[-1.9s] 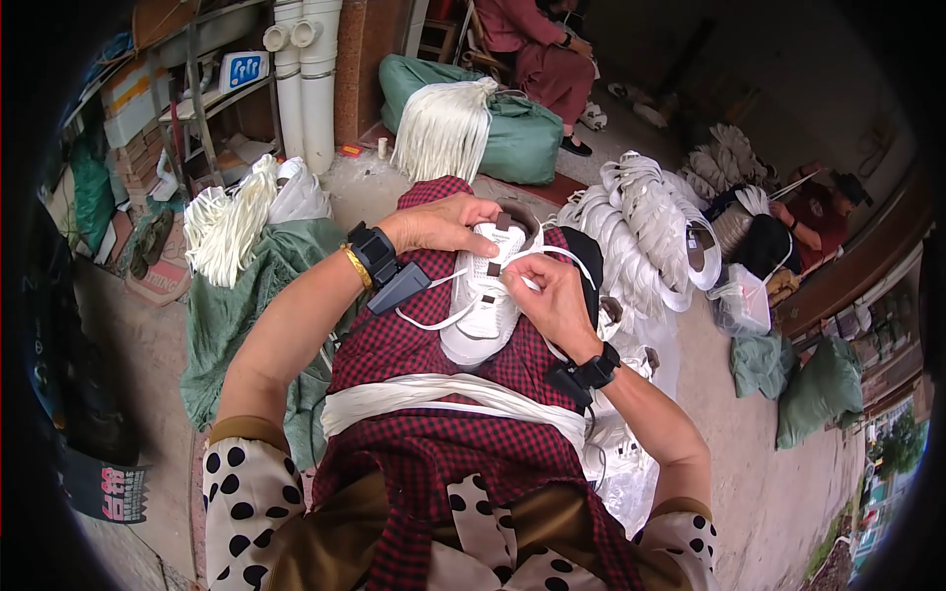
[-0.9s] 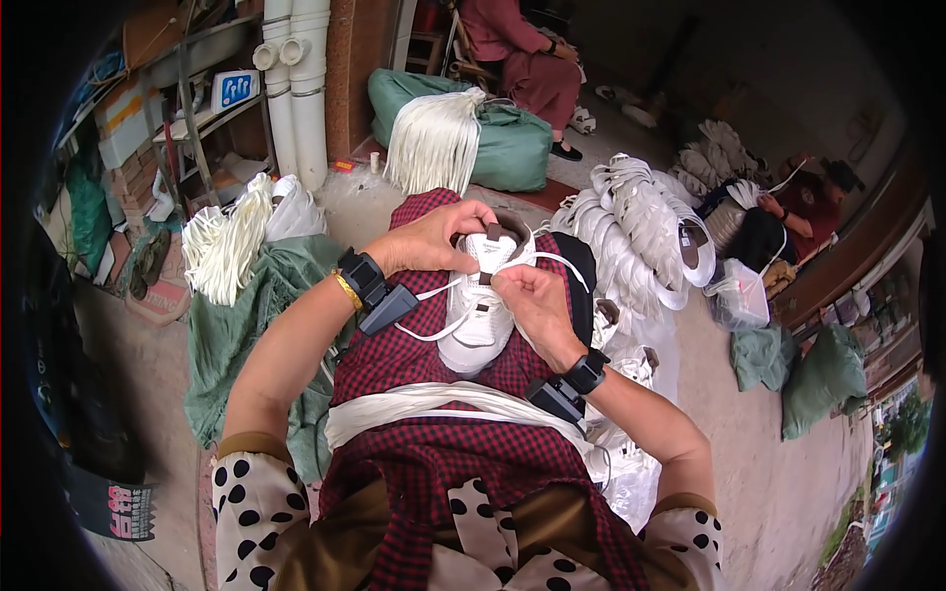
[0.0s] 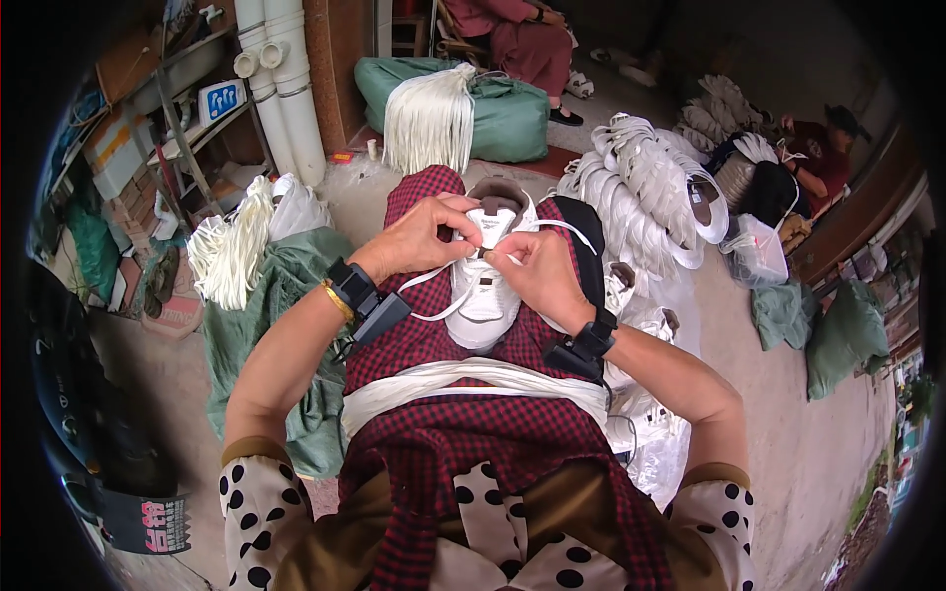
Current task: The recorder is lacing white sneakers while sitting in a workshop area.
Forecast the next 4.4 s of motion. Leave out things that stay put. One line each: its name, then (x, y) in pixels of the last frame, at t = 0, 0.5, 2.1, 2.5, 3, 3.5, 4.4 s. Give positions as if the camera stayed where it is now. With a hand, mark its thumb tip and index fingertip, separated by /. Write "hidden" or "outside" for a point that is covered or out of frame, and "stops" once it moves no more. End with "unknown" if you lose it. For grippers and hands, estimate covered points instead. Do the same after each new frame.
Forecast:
left hand: (469, 254)/(476, 243) (459, 248)/(458, 243) (402, 234)/(405, 223) (430, 247)/(434, 236) (436, 252)/(434, 243) (442, 259)/(437, 254) (439, 235)/(446, 214)
right hand: (493, 255)/(499, 263) (507, 239)/(515, 236) (517, 269)/(514, 261) (522, 263)/(515, 261) (533, 266)/(517, 239) (533, 250)/(514, 221) (516, 259)/(510, 245)

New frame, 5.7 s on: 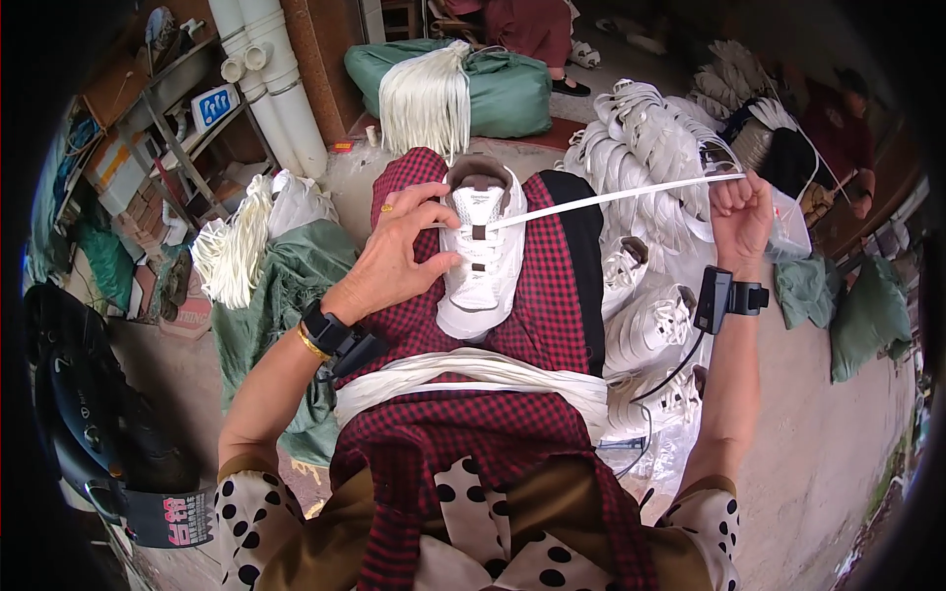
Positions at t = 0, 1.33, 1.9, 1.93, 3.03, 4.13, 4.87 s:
flat white shoelace: (494, 230) (474, 235) (465, 241) (469, 239) (480, 239) stops
left hand: (451, 259)/(449, 230) (242, 215)/(244, 205) (170, 218)/(169, 204) (184, 212)/(183, 198) (429, 218)/(435, 215) (429, 220)/(434, 219) (430, 230)/(437, 222)
right hand: (740, 171)/(740, 200) (727, 213)/(729, 213) (771, 222)/(768, 209) (750, 220)/(747, 205) (525, 234)/(531, 227) (508, 231)/(521, 224) (507, 231)/(519, 226)

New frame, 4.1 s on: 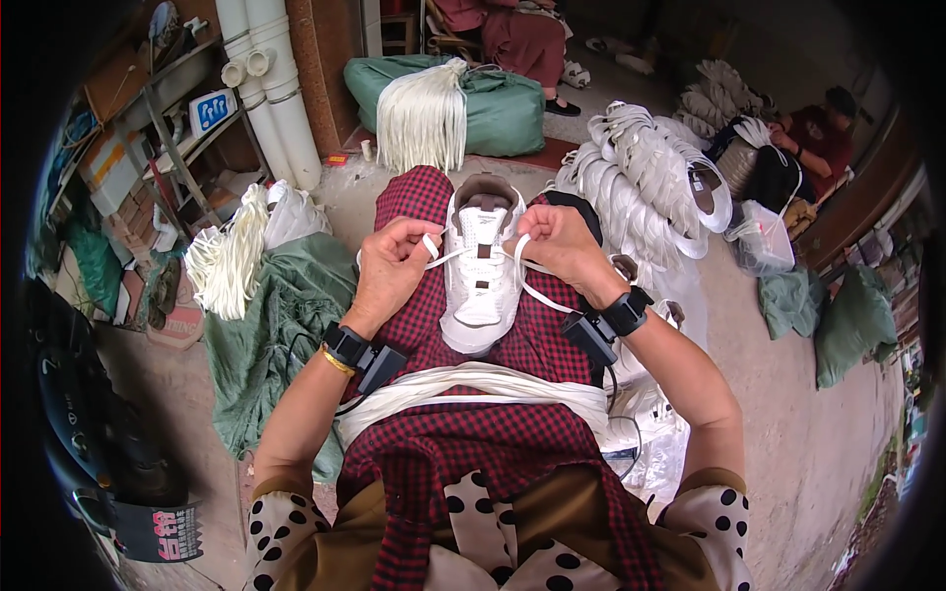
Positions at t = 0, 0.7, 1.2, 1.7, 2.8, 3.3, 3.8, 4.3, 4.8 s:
flat white shoelace: (483, 256) (485, 255) (484, 256) (484, 256) (488, 252) (490, 252) (493, 238) (470, 249) (480, 257)
left hand: (434, 236)/(438, 235) (435, 246)/(441, 238) (437, 239)/(439, 232) (437, 246)/(440, 241) (239, 193)/(240, 185) (294, 192)/(301, 176) (525, 189)/(548, 206) (243, 210)/(278, 216) (453, 245)/(438, 248)
right hand: (511, 248)/(523, 241) (510, 248)/(520, 244) (508, 248)/(519, 245) (508, 248)/(519, 245) (675, 202)/(670, 189) (757, 117)/(739, 95) (807, 4)/outside (503, 231)/(500, 224) (511, 257)/(513, 250)

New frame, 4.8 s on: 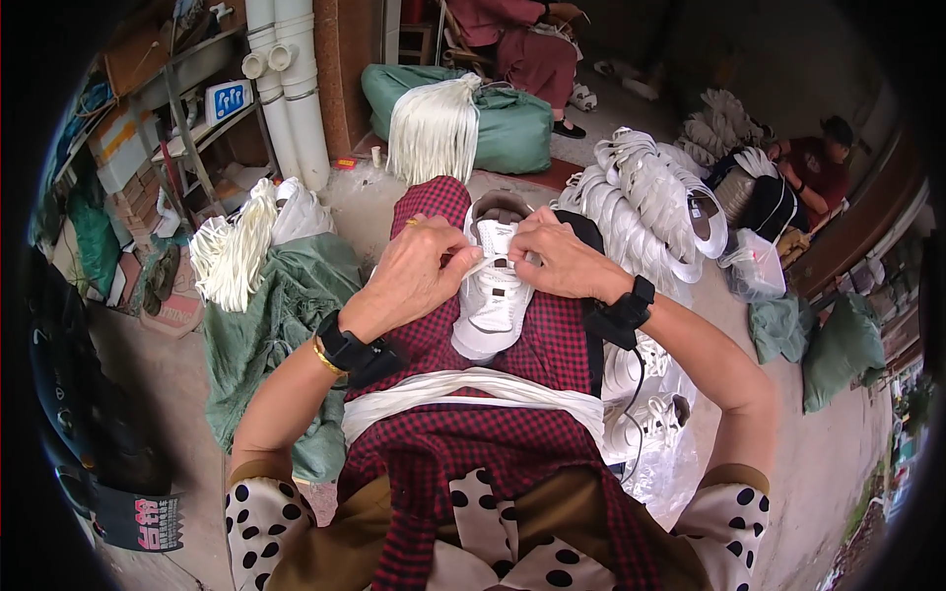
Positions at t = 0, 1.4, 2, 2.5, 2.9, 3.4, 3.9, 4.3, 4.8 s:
flat white shoelace: (494, 267) (504, 265) (500, 265) (515, 260) (513, 260) (509, 265) (505, 263) stops
left hand: (472, 254)/(455, 256) (500, 251)/(505, 243) (487, 267)/(489, 258) (479, 253)/(477, 249) (483, 243)/(488, 236) (503, 286)/(496, 260) (488, 279)/(496, 234) (434, 253)/(426, 249) (388, 254)/(386, 244)
right hand: (522, 270)/(524, 264) (520, 261)/(518, 261) (516, 268)/(514, 267) (625, 179)/(632, 220) (721, 214)/(718, 242) (712, 200)/(712, 220) (704, 177)/(704, 198) (668, 213)/(672, 238) (675, 208)/(668, 221)

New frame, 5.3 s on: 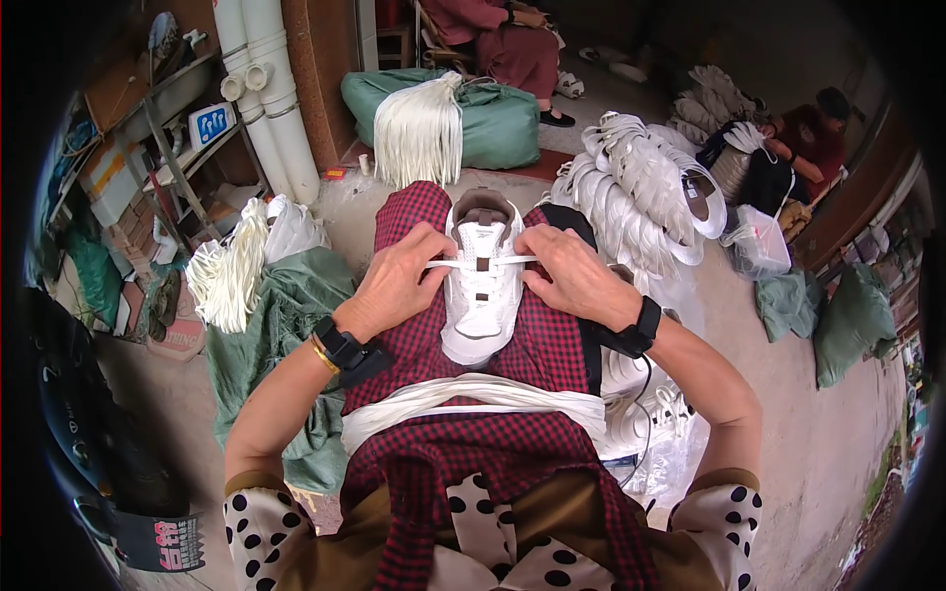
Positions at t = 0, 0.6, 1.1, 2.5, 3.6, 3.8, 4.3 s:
flat white shoelace: (482, 264) (484, 264) (502, 284) (480, 268) stops
left hand: (443, 271)/(450, 253) (249, 223)/(248, 215) (125, 237)/(121, 214) (441, 256)/(444, 253) (448, 261)/(456, 252) (440, 261)/(451, 250) (449, 262)/(460, 233)
right hand: (532, 272)/(531, 251) (693, 236)/(695, 233) (815, 232)/(813, 219) (513, 256)/(516, 254) (499, 264)/(506, 256) stops

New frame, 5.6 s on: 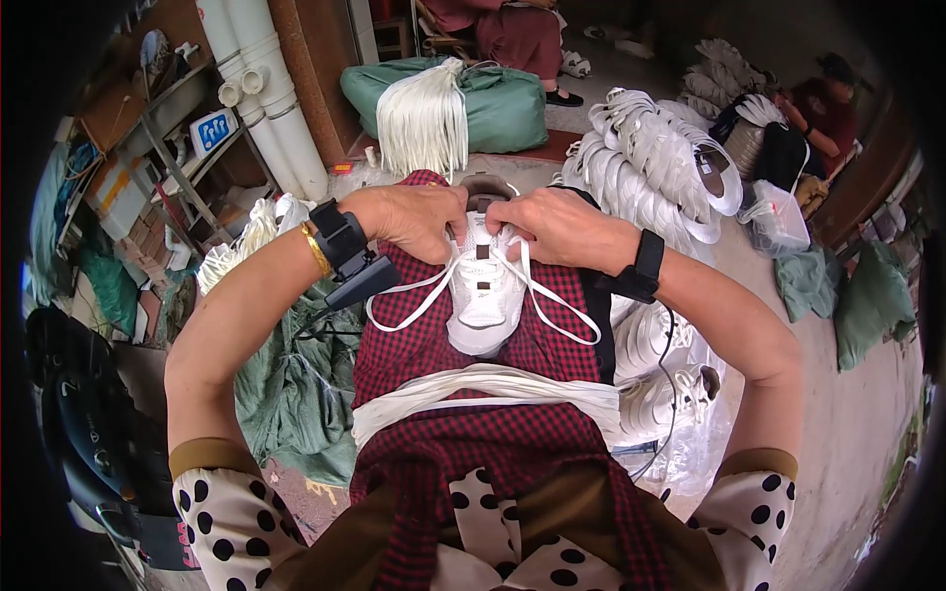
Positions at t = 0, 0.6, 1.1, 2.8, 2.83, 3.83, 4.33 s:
flat white shoelace: (483, 262) (487, 266) (494, 265) (496, 244) (495, 244) (486, 246) (486, 245)
left hand: (437, 248)/(450, 243) (467, 243)/(457, 233) (474, 174)/(482, 179) (339, 231)/(332, 219) (344, 233)/(334, 215) (433, 251)/(431, 234) (450, 260)/(442, 242)
right hand: (514, 254)/(501, 226) (516, 244)/(520, 235) (501, 229)/(523, 229) (680, 169)/(668, 173) (677, 169)/(663, 171) (547, 246)/(540, 223) (547, 247)/(553, 240)

